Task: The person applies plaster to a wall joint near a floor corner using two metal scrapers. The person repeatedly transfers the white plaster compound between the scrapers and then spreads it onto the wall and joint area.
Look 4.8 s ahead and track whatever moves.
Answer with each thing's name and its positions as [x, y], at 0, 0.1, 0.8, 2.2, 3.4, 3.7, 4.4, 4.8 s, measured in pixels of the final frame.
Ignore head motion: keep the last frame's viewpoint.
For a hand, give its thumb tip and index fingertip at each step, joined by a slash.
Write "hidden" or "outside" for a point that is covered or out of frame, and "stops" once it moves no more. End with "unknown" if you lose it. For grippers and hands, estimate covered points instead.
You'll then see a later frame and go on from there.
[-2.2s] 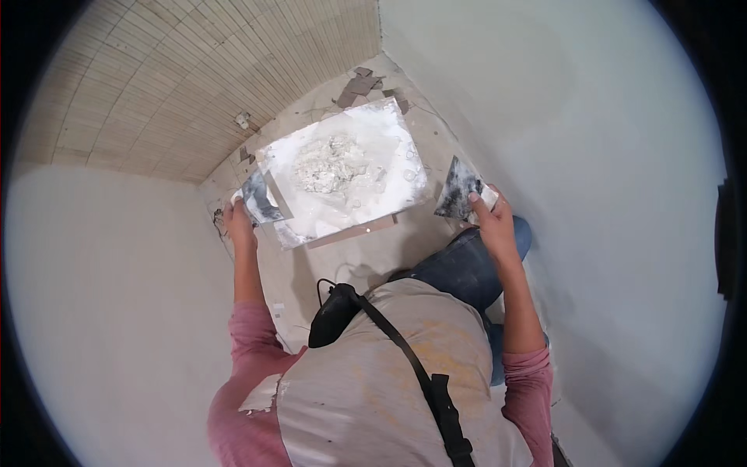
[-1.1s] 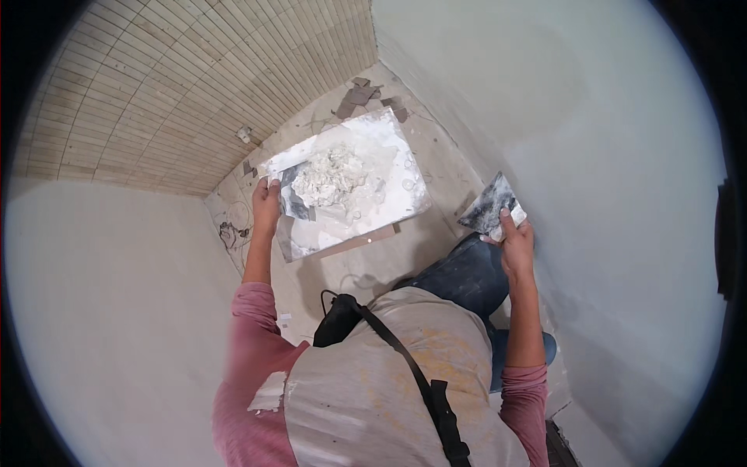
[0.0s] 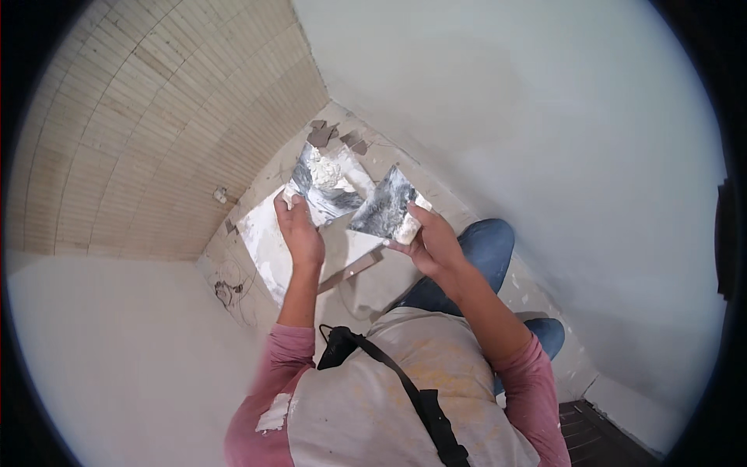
metal scraper blade: [319, 193] [318, 168] [315, 191] [278, 218] [321, 215] [310, 217] [271, 221] [283, 219]
metal scraper blade: [390, 208] [382, 185] [357, 184] [325, 188] [355, 215] [345, 201] [315, 216] [306, 225]
left hand: [298, 191]/[301, 182] [305, 188]/[299, 177] [286, 217]/[296, 196] [257, 225]/[258, 219] [300, 194]/[312, 191] [287, 197]/[297, 194] [247, 212]/[254, 211] [262, 210]/[269, 207]
right hand: [410, 201]/[396, 199] [402, 182]/[389, 179] [370, 180]/[357, 177] [340, 191]/[330, 181] [377, 233]/[356, 228] [370, 212]/[349, 207] [329, 221]/[308, 219] [324, 230]/[305, 228]

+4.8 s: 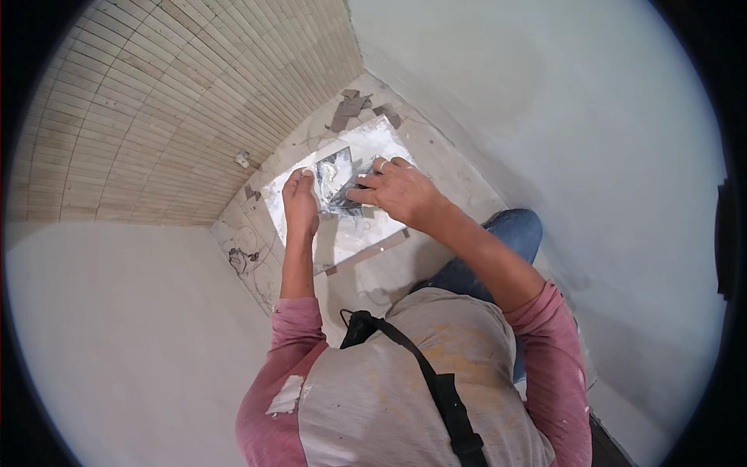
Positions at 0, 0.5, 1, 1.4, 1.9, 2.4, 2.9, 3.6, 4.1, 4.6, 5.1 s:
metal scraper blade: [333, 181] [348, 200] [338, 159] [313, 150] [347, 172] [351, 183] [370, 182] [374, 189] [342, 150] [360, 176] [339, 163]
metal scraper blade: [357, 189] [359, 162] [359, 182] [375, 165] [371, 168] [400, 180] [422, 182] [398, 174] [409, 176] [374, 160] [396, 174]
left hand: [311, 171]/[318, 168] [324, 170]/[334, 169] [317, 136]/[318, 142] [282, 138]/[287, 139] [323, 174]/[329, 168] [328, 166]/[340, 162] [350, 161]/[363, 158] [361, 158]/[372, 155] [312, 135]/[322, 132] [340, 138]/[352, 141] [309, 158]/[318, 157]
right hand: [377, 195]/[356, 192] [384, 166]/[363, 164] [391, 187]/[363, 176] [390, 173]/[376, 153] [404, 188]/[382, 162] [436, 192]/[407, 184] [454, 197]/[420, 193] [426, 188]/[402, 184] [435, 188]/[408, 184] [407, 176]/[377, 171] [414, 195]/[394, 163]

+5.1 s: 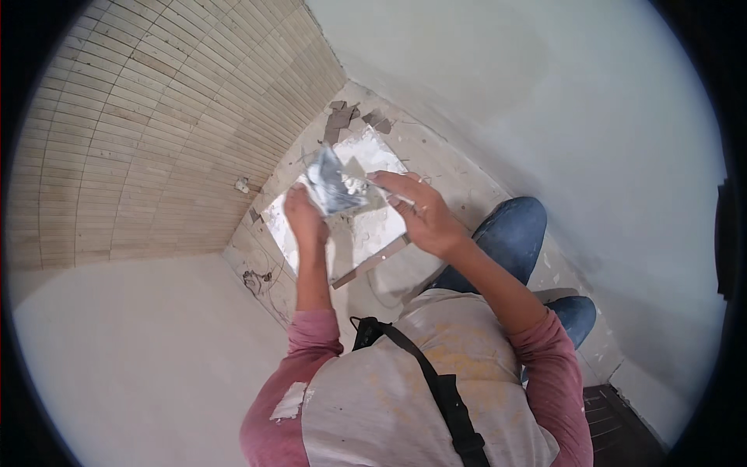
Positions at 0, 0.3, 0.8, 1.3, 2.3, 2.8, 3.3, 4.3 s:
metal scraper blade: [329, 182] [349, 181] [364, 190] [382, 197] [394, 148] [446, 175] [513, 185] [601, 274]
metal scraper blade: [379, 188] [371, 195] [416, 168] [404, 177] [482, 189] [491, 186] [567, 237] [624, 326]
left hand: [300, 181]/[309, 179] [332, 194]/[339, 186] [333, 166]/[345, 162] [376, 158]/[382, 163] [365, 127]/[376, 125] [421, 160]/[433, 157] [485, 165]/[490, 160] [620, 245]/[618, 249]
right hand: [400, 206]/[374, 179] [413, 208]/[380, 183] [453, 175]/[430, 155] [441, 186]/[414, 172] [489, 209]/[486, 179] [505, 220]/[490, 197] [561, 244]/[573, 215] [619, 335]/[631, 320]

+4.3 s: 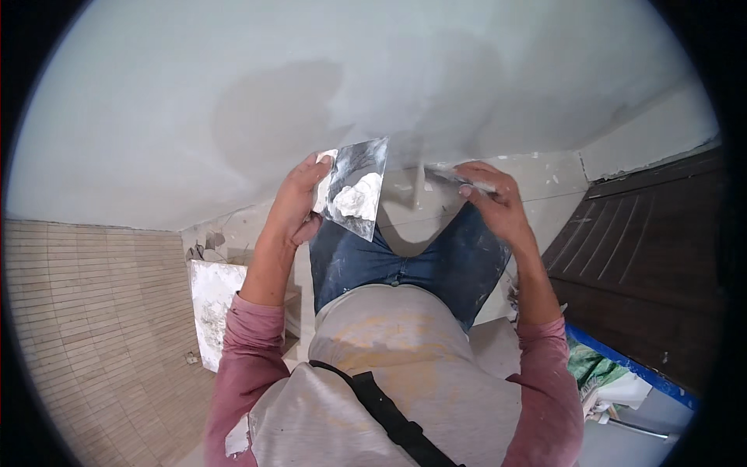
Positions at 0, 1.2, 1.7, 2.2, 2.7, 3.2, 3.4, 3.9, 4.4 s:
metal scraper blade: [351, 187] [323, 154] [250, 117] [229, 124] [225, 128] [234, 124] [239, 122] [232, 125] [228, 127]
metal scraper blade: [453, 176] [427, 185] [535, 147] [475, 168] [468, 165] [488, 141] [491, 116] [476, 167] [475, 162]
left hand: [327, 153]/[343, 151] [300, 122]/[313, 113] [262, 77]/[261, 81] [249, 84]/[236, 89] [244, 86]/[227, 98] [253, 84]/[239, 94] [259, 82]/[243, 90] [249, 83]/[233, 94] [245, 86]/[230, 96]
right hand: [461, 186]/[451, 163] [475, 195]/[447, 181] [543, 151]/[541, 143] [482, 168]/[477, 172] [471, 162]/[467, 166] [486, 134]/[482, 140] [479, 114]/[490, 115] [482, 163]/[473, 166] [480, 155]/[470, 161]

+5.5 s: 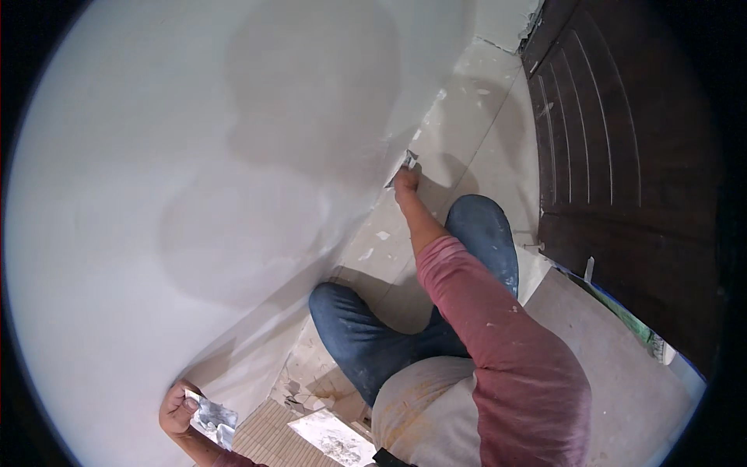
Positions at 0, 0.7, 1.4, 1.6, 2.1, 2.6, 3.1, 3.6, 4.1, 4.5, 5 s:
metal scraper blade: [403, 167] [327, 162] [401, 174] [398, 170] [343, 144] [397, 190] [392, 181] [319, 175] [390, 202] [386, 197] [362, 189]
right hand: [405, 157]/[405, 164] [334, 192]/[334, 160] [400, 170]/[400, 174] [399, 159]/[401, 162] [333, 173]/[346, 146] [396, 186]/[397, 185] [389, 174]/[390, 177] [313, 205]/[324, 174] [391, 199]/[390, 199] [385, 193]/[387, 191] [350, 192]/[362, 183]

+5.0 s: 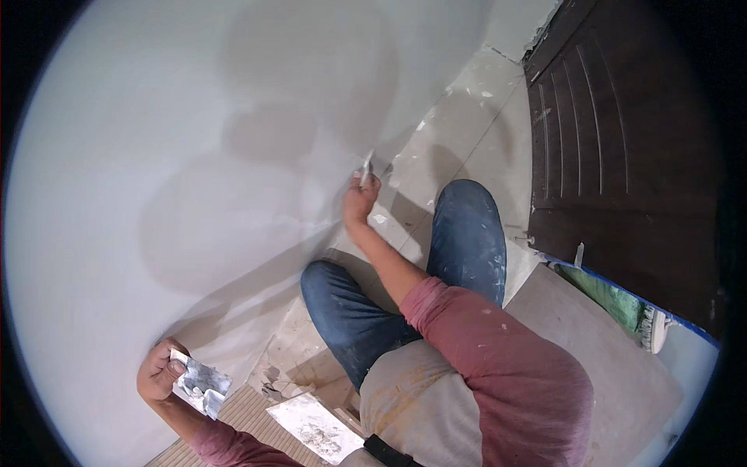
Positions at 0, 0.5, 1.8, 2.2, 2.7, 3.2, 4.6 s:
metal scraper blade: [201, 383] [201, 380] hidden [201, 384] [202, 381] [227, 351] [310, 333]
metal scraper blade: [366, 169] [354, 201] [373, 216] [390, 177] [343, 159] [375, 254] [325, 342]
right hand: [355, 171]/[366, 164] [351, 214]/[355, 201] [371, 213]/[375, 214] [387, 170]/[384, 176] [331, 175]/[345, 157] [387, 254]/[378, 247] [361, 349]/[331, 356]

